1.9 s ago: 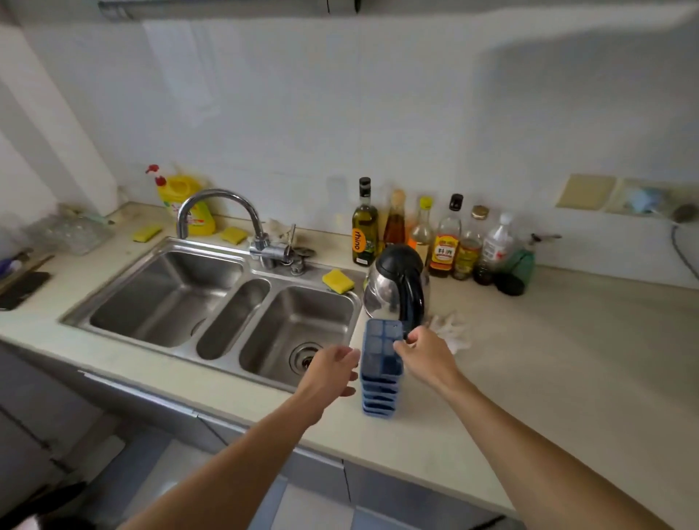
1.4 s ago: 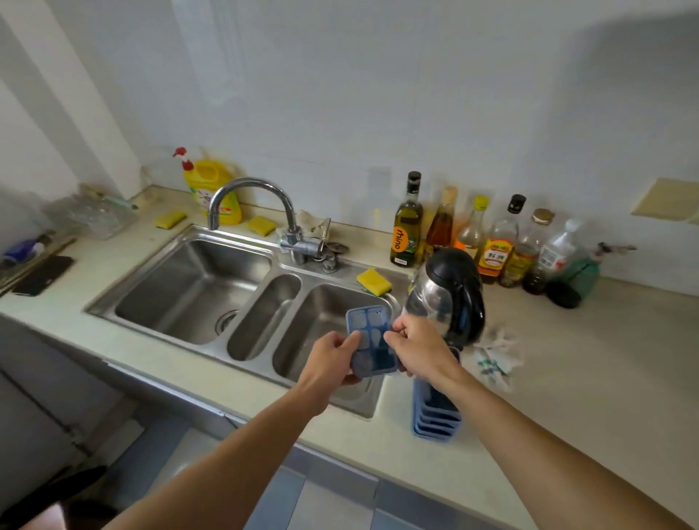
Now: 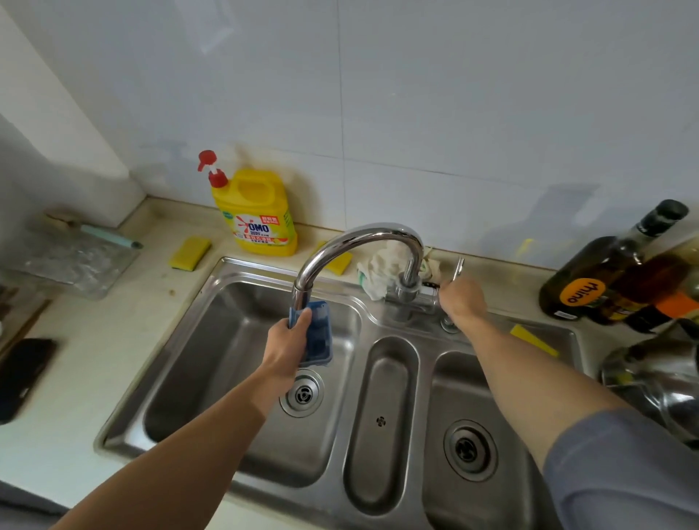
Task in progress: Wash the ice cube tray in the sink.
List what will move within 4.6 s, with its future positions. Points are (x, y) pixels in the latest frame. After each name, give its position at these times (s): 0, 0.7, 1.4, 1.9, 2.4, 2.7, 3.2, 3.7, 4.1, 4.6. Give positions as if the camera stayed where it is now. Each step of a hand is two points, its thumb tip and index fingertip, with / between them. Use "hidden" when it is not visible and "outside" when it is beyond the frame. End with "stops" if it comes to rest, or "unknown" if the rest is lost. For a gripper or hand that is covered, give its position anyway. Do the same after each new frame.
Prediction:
blue ice cube tray: (312, 333) (303, 329) (288, 313) (306, 339) (306, 341) (306, 334) (306, 327) (304, 333) (307, 342) (299, 329)
clear plastic tray lid: (312, 330) (304, 325) (285, 306) hidden hidden hidden hidden hidden hidden (348, 365)
left hand: (308, 312)/(310, 322) (292, 298)/(304, 317) (274, 277)/(298, 303) (306, 298)/(323, 328) (312, 307)/(319, 335) (301, 298)/(320, 327) (302, 295)/(318, 321) (304, 298)/(323, 329) (312, 317)/(319, 342) (309, 316)/(306, 330)
right hand: (448, 284)/(447, 298) (403, 293)/(410, 304) (267, 323)/(283, 322) (295, 327)/(300, 336) (302, 322)/(299, 334) (302, 319)/(297, 335) (305, 314)/(303, 337) (300, 315)/(300, 322) (302, 324)/(308, 332) (328, 385)/(363, 375)

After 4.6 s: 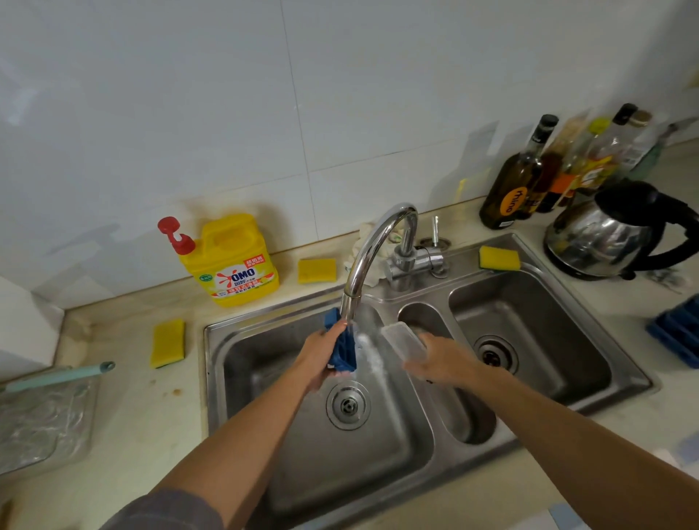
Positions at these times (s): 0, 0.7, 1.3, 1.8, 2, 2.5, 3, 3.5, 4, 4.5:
blue ice cube tray: (341, 341) (349, 346) (350, 347) (339, 337) (347, 327) (340, 334) (332, 325) (326, 325) (338, 332) (355, 327)
clear plastic tray lid: (403, 342) (499, 416) hidden hidden hidden hidden hidden hidden hidden hidden
left hand: (347, 323)/(345, 339) (345, 329)/(342, 334) (335, 346)/(339, 337) (327, 347)/(334, 337) (335, 340)/(341, 330) (331, 351)/(339, 340) (314, 338)/(324, 324) (321, 336)/(320, 320) (328, 332)/(338, 317) (343, 346)/(350, 326)
right hand: (403, 366)/(416, 343) (528, 421)/(495, 384) (372, 349)/(371, 345) (356, 338)/(348, 323) (369, 329)/(358, 330) (358, 328)/(352, 333) (344, 326)/(345, 318) (337, 341)/(336, 336) (349, 345)/(343, 343) (364, 325)/(356, 328)

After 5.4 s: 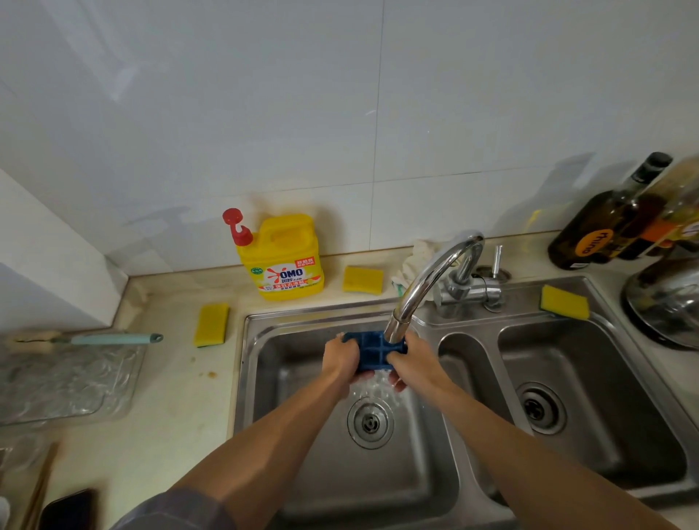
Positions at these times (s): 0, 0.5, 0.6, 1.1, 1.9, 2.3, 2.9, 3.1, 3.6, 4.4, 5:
blue ice cube tray: (375, 350) (397, 355) (401, 357) (381, 351) (397, 348) (380, 349) (390, 361) (383, 357) (396, 364) (382, 350) (388, 356)
left hand: (352, 345)/(363, 341) (384, 345)/(387, 342) (383, 361)/(391, 347) (356, 359)/(365, 352) (367, 333)/(381, 346) (359, 348)/(373, 351) (359, 337)/(378, 353) (367, 353)/(378, 356) (374, 347)/(377, 345) (367, 364)/(373, 348) (353, 333)/(373, 347)
right hand: (395, 356)/(385, 344) (413, 349)/(407, 346) (419, 352)/(411, 346) (400, 366)/(388, 353) (416, 340)/(414, 340) (407, 332)/(400, 338) (412, 340)/(399, 350) (404, 333)/(395, 337) (409, 361)/(404, 358) (398, 356)/(392, 337) (411, 339)/(399, 347)

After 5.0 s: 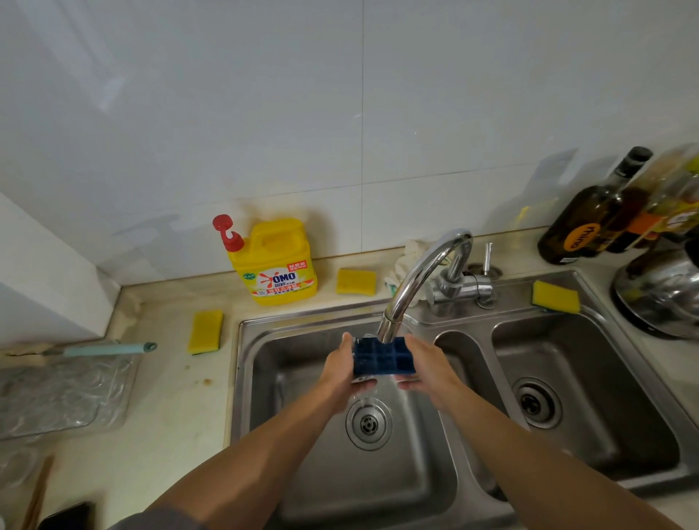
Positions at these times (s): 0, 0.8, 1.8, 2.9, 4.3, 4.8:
blue ice cube tray: (382, 356) (387, 359) (387, 367) (431, 387) (595, 382) (632, 376)
left hand: (347, 335)/(368, 347) (356, 337)/(373, 347) (357, 345)/(371, 353) (387, 391)/(391, 405) (536, 383)/(533, 381) (600, 371)/(604, 357)
right hand: (404, 338)/(393, 347) (409, 340)/(397, 352) (406, 347)/(389, 367) (438, 413)/(444, 395) (621, 413)/(622, 385) (683, 393)/(673, 388)

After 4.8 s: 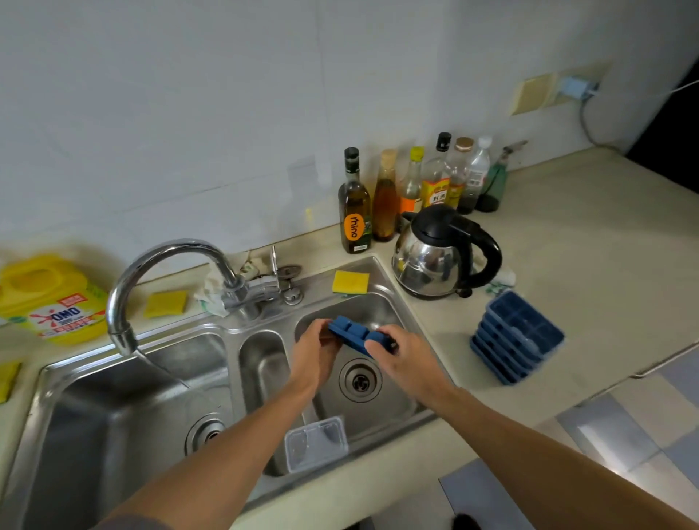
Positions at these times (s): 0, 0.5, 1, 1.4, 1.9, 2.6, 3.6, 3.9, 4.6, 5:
blue ice cube tray: (362, 338) (449, 360) (480, 391) (486, 389) stops
blue ice cube tray: (524, 325) (524, 325) (522, 315) (440, 316) (231, 371) (159, 374) (151, 372) (162, 362) (179, 363) (163, 371)
clear plastic tray lid: (526, 320) (526, 320) (522, 309) (436, 310) (223, 372) (157, 371) (219, 360) (271, 398) (321, 444) (311, 452)
left hand: (334, 339)/(338, 326) (419, 354)/(438, 348) (446, 371)/(449, 367) (406, 352)/(413, 362) (206, 365)/(246, 363) (140, 360)/(178, 367) (153, 347)/(160, 374) (157, 352)/(171, 359) (163, 343)/(183, 349) (160, 352)/(167, 356)
right hand: (366, 342)/(370, 340) (492, 305)/(489, 301) (513, 337)/(509, 300) (434, 338)/(431, 304) (220, 386)/(227, 365) (147, 387)/(152, 375) (199, 383)/(229, 344) (267, 422)/(272, 386) (334, 449)/(310, 408) (269, 419)/(263, 373)

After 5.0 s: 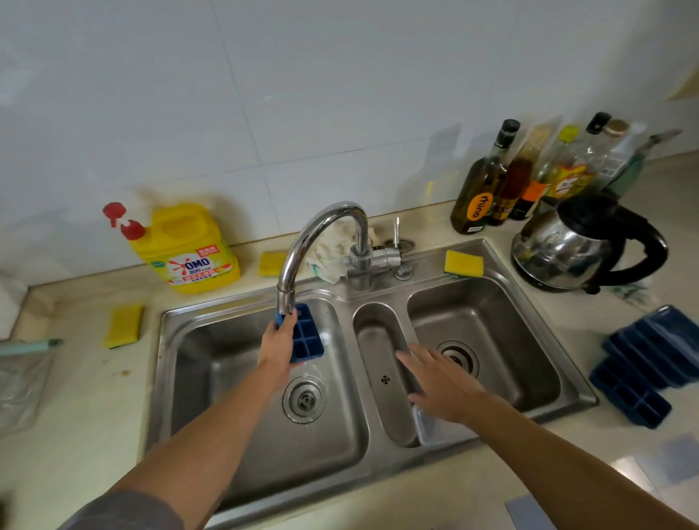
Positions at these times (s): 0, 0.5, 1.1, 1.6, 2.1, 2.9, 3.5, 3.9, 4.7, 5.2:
blue ice cube tray: (301, 332) (292, 332) (308, 318) (275, 327) (290, 322) (305, 334) (290, 335) (303, 331) (296, 329) (288, 328)
left hand: (295, 313)/(296, 318) (281, 329)/(291, 320) (292, 334)/(302, 327) (258, 338)/(262, 323) (283, 328)/(278, 315) (291, 326)/(283, 326) (272, 333)/(279, 330) (291, 331)/(294, 322) (282, 333)/(283, 321) (281, 337)/(285, 326)
right hand: (407, 392)/(397, 346) (301, 343)/(310, 334) (326, 324)/(319, 310) (297, 320)/(289, 314) (308, 322)/(298, 315) (321, 328)/(316, 326) (294, 317)/(300, 316) (310, 321)/(319, 318) (303, 338)/(312, 308) (303, 324)/(299, 299)

